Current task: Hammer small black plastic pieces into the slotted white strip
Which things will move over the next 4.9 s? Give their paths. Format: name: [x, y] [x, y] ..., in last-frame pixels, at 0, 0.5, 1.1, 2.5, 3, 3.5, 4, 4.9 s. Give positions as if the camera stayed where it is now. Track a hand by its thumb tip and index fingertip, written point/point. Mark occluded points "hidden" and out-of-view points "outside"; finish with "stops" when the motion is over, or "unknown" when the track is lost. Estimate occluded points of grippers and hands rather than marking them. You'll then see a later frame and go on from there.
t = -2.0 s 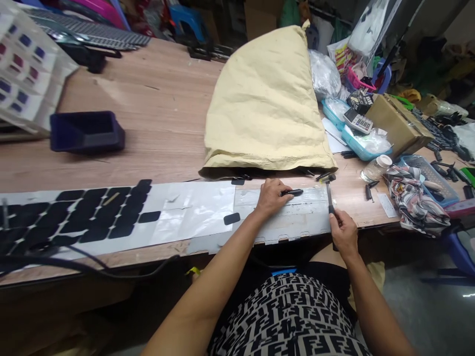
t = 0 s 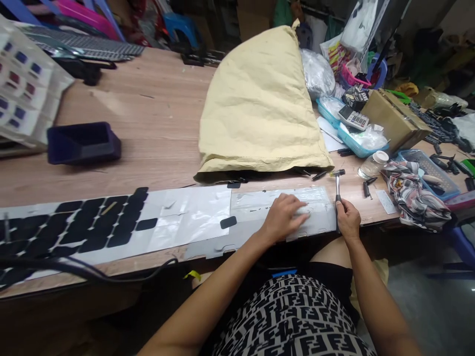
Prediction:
small hammer with black grip: [338, 192] [338, 192] [322, 201] [340, 191] [339, 190] [339, 191] [339, 194] [303, 214]
small black plastic piece: [318, 176] [321, 179] [292, 195] [298, 232] hidden hidden hidden hidden
small black plastic piece: hidden hidden hidden hidden hidden [254, 184] [293, 198] [288, 197]
left hand: [307, 215]/[307, 207] [317, 180]/[316, 180] [289, 197]/[290, 194] [294, 234]/[296, 231] [252, 186]/[257, 180] [259, 185]/[259, 184] [292, 202]/[291, 195] [292, 199]/[293, 197]
right hand: [339, 202]/[336, 200] [339, 202]/[336, 201] [326, 217]/[324, 211] [341, 200]/[338, 199] [341, 200]/[338, 199] [340, 201]/[337, 200] [339, 205]/[336, 203] [311, 231]/[307, 222]

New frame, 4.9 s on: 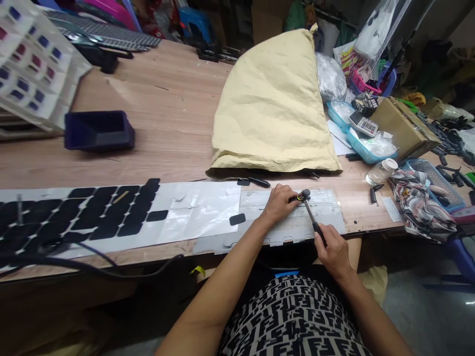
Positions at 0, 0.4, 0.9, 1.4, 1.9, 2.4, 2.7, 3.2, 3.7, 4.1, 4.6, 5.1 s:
small hammer with black grip: [312, 217] [345, 199] [344, 200] [343, 200] [339, 206] [322, 209] [313, 211] [344, 200] stops
small black plastic piece: [260, 182] [260, 182] [260, 182] [263, 184] [304, 195] [303, 194] [298, 194] [305, 200] hidden hidden hidden hidden
small black plastic piece: hidden hidden hidden hidden hidden hidden hidden hidden hidden [272, 172] [294, 188] [299, 199]
left hand: [300, 201]/[301, 198] [301, 205]/[301, 202] [300, 259]/[304, 251] [262, 187]/[263, 184] [304, 197]/[306, 193] [302, 197]/[304, 194] [302, 198]/[303, 193] [305, 204]/[305, 200] [304, 253]/[308, 241] [264, 172]/[274, 169] [296, 192]/[296, 189] [296, 201]/[297, 197]
right hand: [319, 234]/[315, 224] [346, 210]/[343, 208] [345, 211]/[342, 207] [345, 212]/[342, 208] [341, 221]/[338, 214] [327, 224]/[324, 217] [320, 227]/[316, 220] [345, 208]/[343, 206] [346, 208]/[344, 205] [346, 209]/[343, 206] [346, 209]/[343, 207] [345, 214]/[342, 209]

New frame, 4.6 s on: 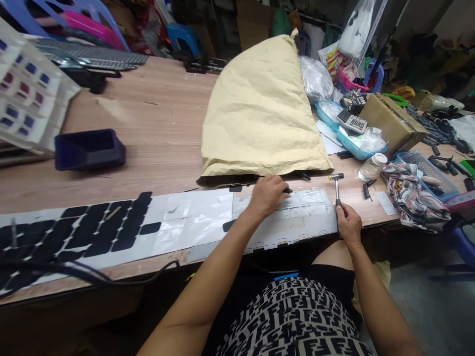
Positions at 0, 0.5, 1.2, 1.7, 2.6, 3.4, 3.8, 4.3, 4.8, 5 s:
small hammer with black grip: [338, 197] [336, 199] [306, 212] [337, 195] [340, 195] [339, 195] [320, 206] [307, 212] [335, 197] [337, 196]
small black plastic piece: [286, 190] [292, 200] [290, 198] [292, 200] hidden hidden hidden hidden hidden hidden
small black plastic piece: hidden hidden hidden hidden [247, 179] [295, 197] [295, 197] [291, 197] [296, 197] [304, 218]
left hand: [288, 193]/[288, 190] [289, 202]/[290, 199] [290, 202]/[291, 198] [290, 203]/[292, 199] [247, 181]/[248, 175] [295, 201]/[295, 194] [290, 201]/[291, 197] [292, 200]/[293, 196] [292, 201]/[293, 198] [297, 222]/[298, 218]
right hand: [339, 206]/[336, 204] [337, 210]/[335, 207] [312, 229]/[308, 220] [338, 205]/[337, 203] [340, 204]/[339, 202] [340, 205]/[338, 203] [325, 222]/[322, 217] [314, 227]/[311, 220] [336, 207]/[335, 205] [338, 205]/[336, 203]

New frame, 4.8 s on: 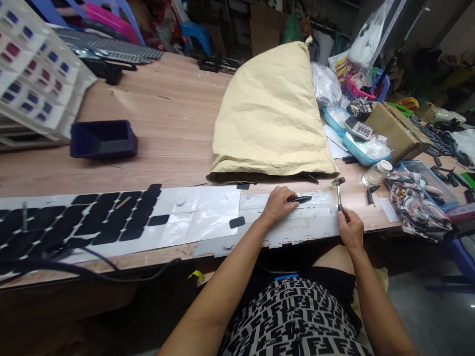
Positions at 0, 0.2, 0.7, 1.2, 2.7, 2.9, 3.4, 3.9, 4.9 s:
small hammer with black grip: [339, 201] [342, 200] [341, 201] [341, 202] [314, 215] [307, 215] [345, 199] stops
small black plastic piece: [301, 199] [309, 220] hidden hidden hidden hidden hidden hidden hidden
small black plastic piece: [312, 179] [312, 179] [312, 179] [312, 181] [296, 198] [295, 198] [302, 199] hidden hidden
left hand: [297, 203]/[298, 199] [302, 224]/[303, 220] [300, 256]/[299, 251] [307, 180]/[312, 179] [297, 202]/[299, 199] [297, 202]/[299, 199] [298, 202]/[300, 199] [297, 256]/[300, 250] [297, 202]/[298, 200]
right hand: [341, 211]/[339, 209] [342, 210]/[340, 208] [342, 210]/[341, 207] [343, 211]/[339, 208] [319, 231]/[315, 223] [315, 232]/[310, 225] [345, 208]/[342, 208] stops

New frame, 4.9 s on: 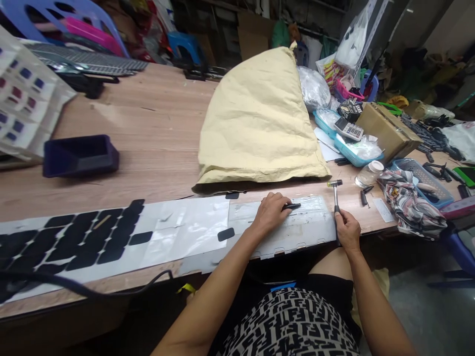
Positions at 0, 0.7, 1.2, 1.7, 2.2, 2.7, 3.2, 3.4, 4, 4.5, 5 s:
small hammer with black grip: [336, 203] [304, 219] [299, 222] [336, 201] [337, 201] [336, 201] [337, 201] [336, 200] [311, 218] [300, 221] [332, 200]
left hand: [289, 208]/[290, 206] [290, 208]/[290, 204] [289, 209]/[286, 195] [292, 210]/[292, 207] [286, 274]/[296, 265] [254, 185]/[256, 183] [287, 211]/[288, 204] stops
right hand: [337, 213]/[335, 210] [312, 236]/[307, 228] [308, 237]/[303, 230] [338, 208]/[336, 208] [338, 209]/[336, 208] [337, 209]/[335, 208] [338, 209]/[336, 209] [336, 209]/[336, 209] [316, 235]/[313, 228] [307, 239]/[303, 231] [331, 209]/[331, 208]

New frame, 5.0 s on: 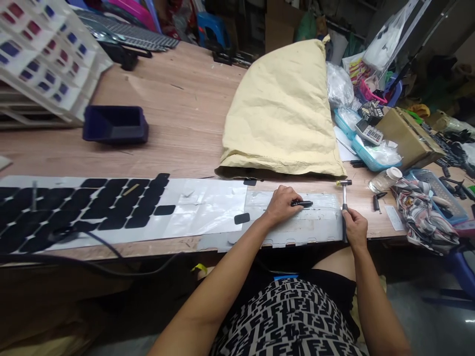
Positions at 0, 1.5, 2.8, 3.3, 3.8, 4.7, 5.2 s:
small hammer with black grip: [345, 202] [343, 202] [335, 207] [344, 204] [344, 204] [342, 207] [320, 217]
small black plastic piece: hidden [290, 196] [301, 201] [303, 261] hidden hidden hidden
left hand: [301, 206]/[302, 202] [285, 202]/[286, 198] [299, 204]/[301, 201] [298, 263]/[302, 260] [289, 193]/[288, 197] [300, 205]/[302, 200] [300, 205]/[301, 201]
right hand: [343, 210]/[342, 209] [343, 212]/[341, 210] [336, 221]/[334, 216] [343, 214]/[342, 210] [342, 214]/[342, 211] [342, 221]/[341, 215] [326, 235]/[322, 228]

